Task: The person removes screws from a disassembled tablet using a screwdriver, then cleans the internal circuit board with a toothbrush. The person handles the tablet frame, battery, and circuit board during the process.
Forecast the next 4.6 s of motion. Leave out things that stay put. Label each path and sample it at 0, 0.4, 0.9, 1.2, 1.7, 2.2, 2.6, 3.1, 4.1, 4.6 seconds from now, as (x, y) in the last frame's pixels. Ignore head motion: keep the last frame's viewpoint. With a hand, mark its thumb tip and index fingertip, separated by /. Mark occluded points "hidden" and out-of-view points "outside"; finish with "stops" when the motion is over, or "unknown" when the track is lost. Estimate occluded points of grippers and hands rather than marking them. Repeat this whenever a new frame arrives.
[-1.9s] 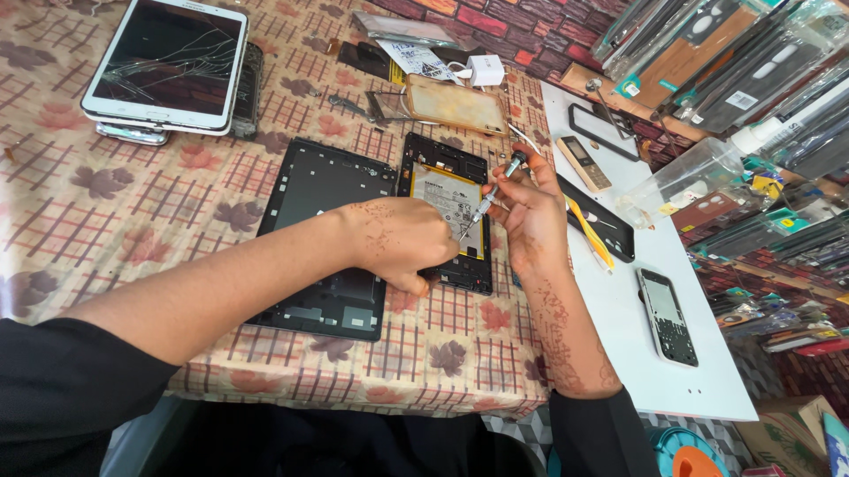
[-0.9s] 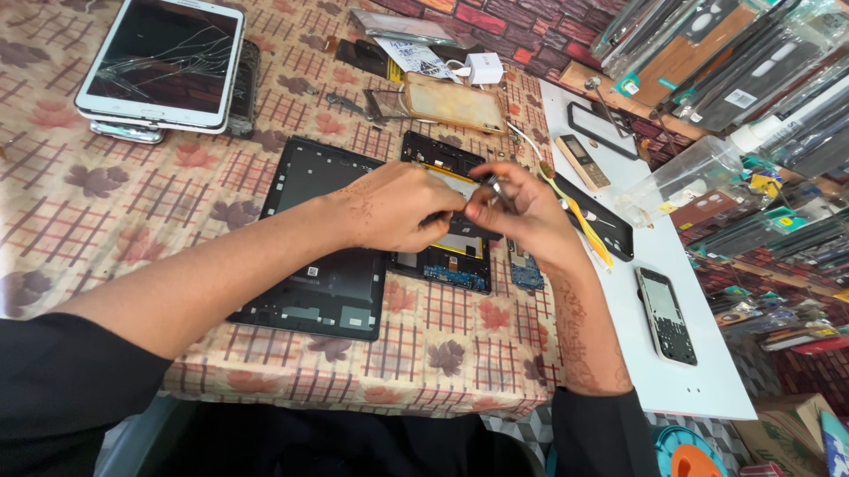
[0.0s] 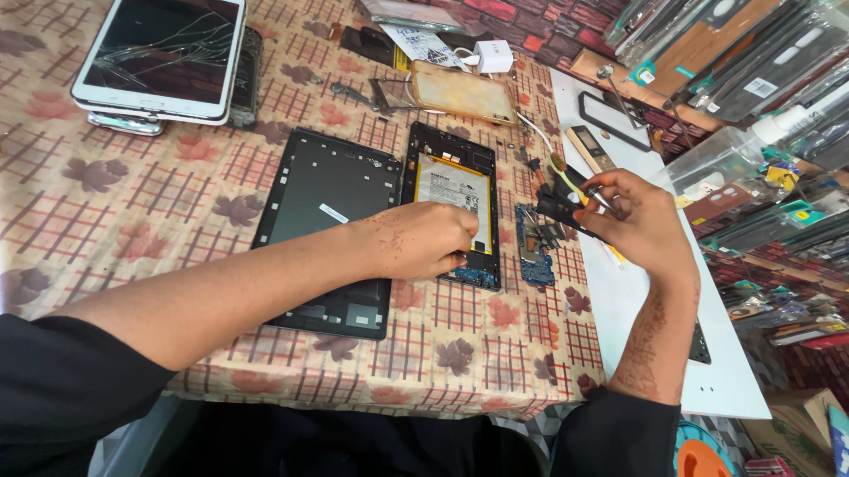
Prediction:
silver precision screwdriver: (601, 201) (573, 231) (578, 213) (565, 215) (533, 217) (520, 226) (518, 225) (551, 223) (588, 202) hidden
small narrow blue circuit board: (474, 277) (474, 277) (474, 277) (474, 277) (474, 277) (474, 277) (481, 280) (477, 297) (552, 220) (580, 255)
black plastic speaker cover strip: (561, 212) (554, 227) (557, 244) stops
left hand: (460, 264)/(450, 259) (460, 271)/(448, 261) (455, 269)/(446, 266) (428, 272)/(439, 264) (463, 261)/(457, 257) (467, 264)/(463, 256) (470, 269)/(464, 260) (454, 311)/(469, 285) (451, 301)/(489, 240) (455, 269)/(459, 234)
right hand: (580, 221)/(585, 191) (559, 249)/(556, 220) (557, 213)/(565, 215) (543, 212)/(553, 215) (553, 179)/(543, 173) (540, 184)/(534, 172) (536, 189)/(532, 175) (551, 182)/(537, 177) (564, 201)/(560, 198) (575, 228)/(572, 217)

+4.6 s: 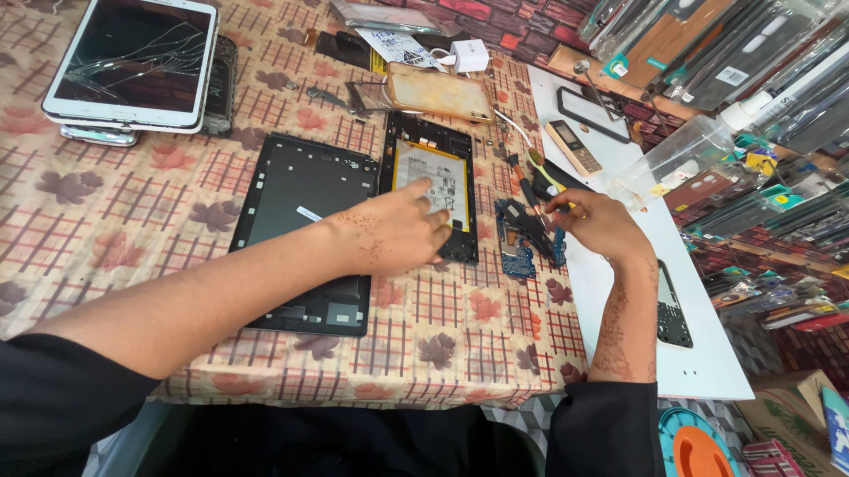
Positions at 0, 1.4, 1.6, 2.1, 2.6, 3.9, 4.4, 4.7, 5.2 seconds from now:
yellow toothbrush: (554, 184) (554, 184) (554, 184) (567, 197) (569, 182) (533, 252) stops
black tablet frame with yellow-edged battery: (430, 186) (425, 167) stops
large blue circuit board: (515, 244) (484, 223) (449, 227) (447, 255) (442, 259) (445, 264) stops
left hand: (435, 265)/(437, 230) (462, 261)/(468, 191) (446, 245)/(462, 197) (432, 269)/(438, 236) (425, 276)/(438, 239) (437, 284)/(452, 268) stops
right hand: (555, 219)/(551, 209) (479, 236)/(490, 176) (473, 207)/(478, 198) (564, 224)/(579, 200) (576, 193)/(570, 192) (546, 252)/(542, 243) stops

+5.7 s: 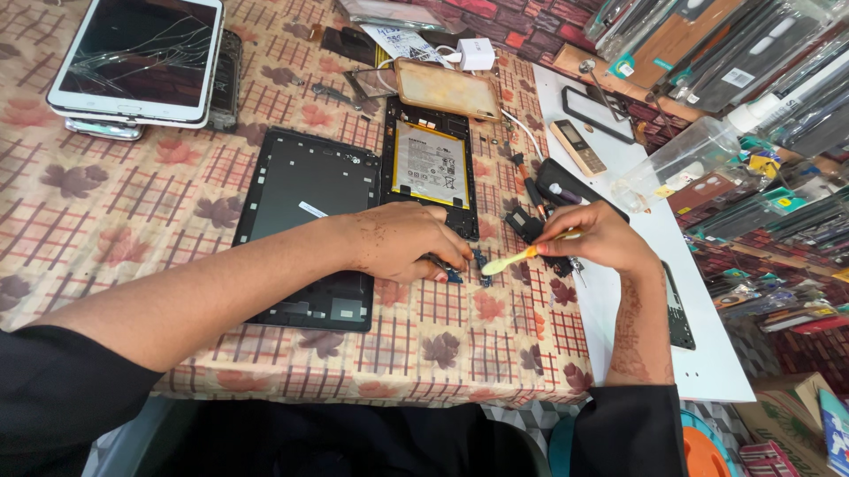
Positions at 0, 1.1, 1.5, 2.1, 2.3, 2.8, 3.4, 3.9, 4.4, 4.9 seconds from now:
yellow toothbrush: (531, 252) (522, 245) (502, 240) (501, 238) (498, 239) (528, 244) (517, 243) (510, 247) stops
left hand: (439, 284)/(461, 273) (402, 280)/(420, 243) (402, 282)/(411, 241) (395, 280)/(398, 239) stops
right hand: (541, 251)/(539, 243) (533, 246)/(531, 237) (516, 243)/(514, 233) (513, 243)/(510, 230) (511, 241)/(508, 231) (539, 246)/(535, 238) (528, 246)/(525, 238) stops

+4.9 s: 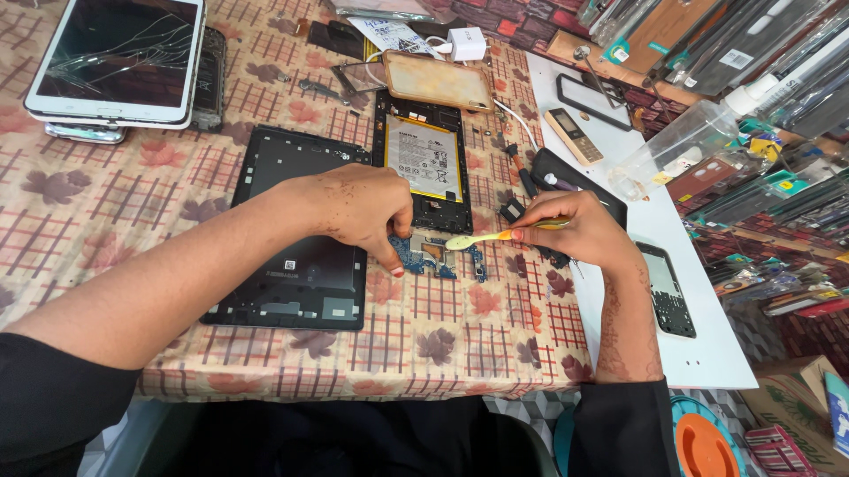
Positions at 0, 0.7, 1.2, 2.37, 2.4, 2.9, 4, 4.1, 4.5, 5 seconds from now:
yellow toothbrush: (504, 236) (498, 238) (491, 250) (494, 248) (498, 246) (486, 243) (508, 243) (507, 251) (501, 235) (494, 231)
right hand: (519, 240)/(514, 229) (513, 243)/(509, 231) (503, 255)/(497, 245) (510, 250)/(504, 238) (513, 249)/(507, 237) (500, 247)/(495, 234) (521, 250)/(516, 239) (522, 254)/(516, 243) (514, 239)/(511, 228) (508, 236)/(507, 224)

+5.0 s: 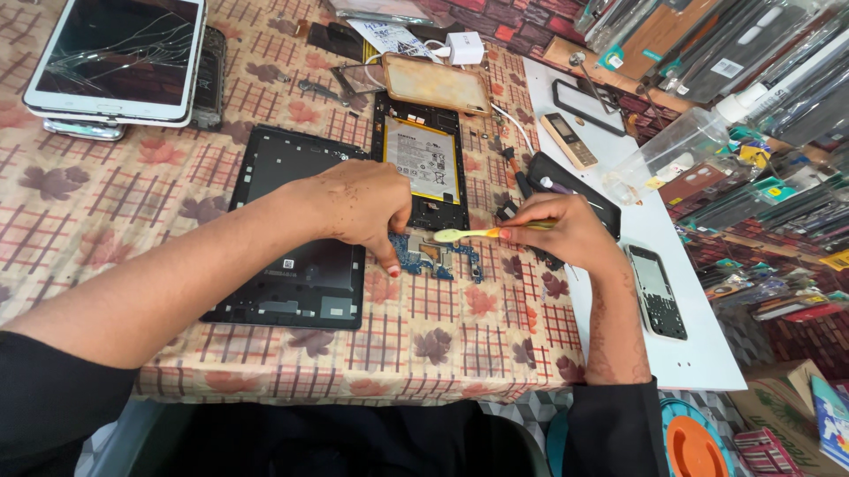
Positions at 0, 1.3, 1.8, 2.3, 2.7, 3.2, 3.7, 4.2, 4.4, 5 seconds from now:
yellow toothbrush: (492, 233) (474, 232) (477, 230) (464, 238) (451, 238) (451, 243) (453, 241) (456, 248) (458, 245) (463, 237)
left hand: (388, 276)/(381, 238) (383, 281)/(372, 235) (393, 285)/(385, 236) (394, 293)/(385, 243) (394, 293)/(403, 234) (393, 292)/(419, 243) (393, 283)/(426, 246) (382, 288)/(424, 242) (376, 284)/(424, 245) (393, 268)/(423, 232)
right hand: (506, 238)/(505, 226) (485, 235)/(485, 224) (488, 234)/(488, 223) (479, 243)/(477, 231) (467, 245)/(465, 233) (464, 251)/(461, 237) (467, 248)/(464, 235) (472, 255)/(468, 242) (474, 251)/(469, 239) (480, 244)/(477, 230)

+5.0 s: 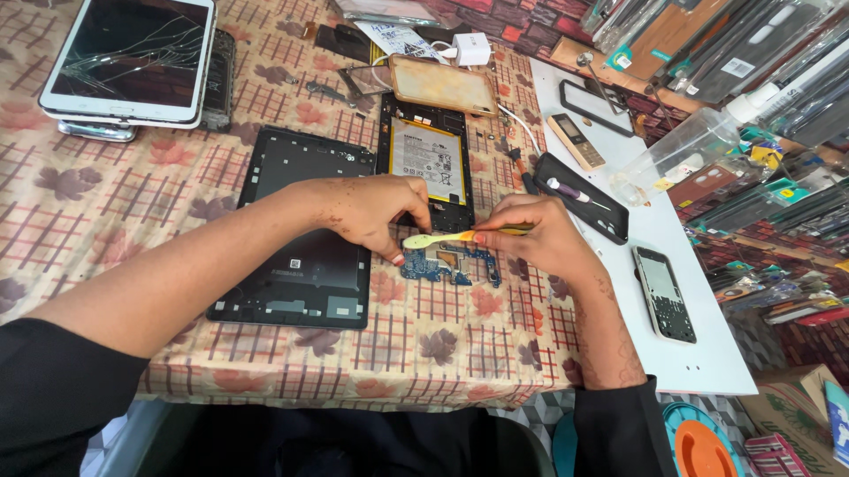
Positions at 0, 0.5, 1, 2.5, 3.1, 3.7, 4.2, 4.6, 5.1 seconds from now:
yellow toothbrush: (466, 236) (473, 238) (472, 232) (484, 247) (474, 245) (485, 248) (482, 255) (482, 253) (470, 247)
left hand: (397, 267)/(426, 231) (396, 267)/(412, 231) (394, 268)/(397, 233) stops
right hand: (483, 242)/(480, 228) (486, 242)/(483, 231) (486, 239)/(484, 227) (498, 251)/(495, 239) (492, 252)/(488, 239) (500, 256)/(495, 244) (494, 262)/(488, 249) (495, 259)/(490, 248) (487, 252)/(482, 241)

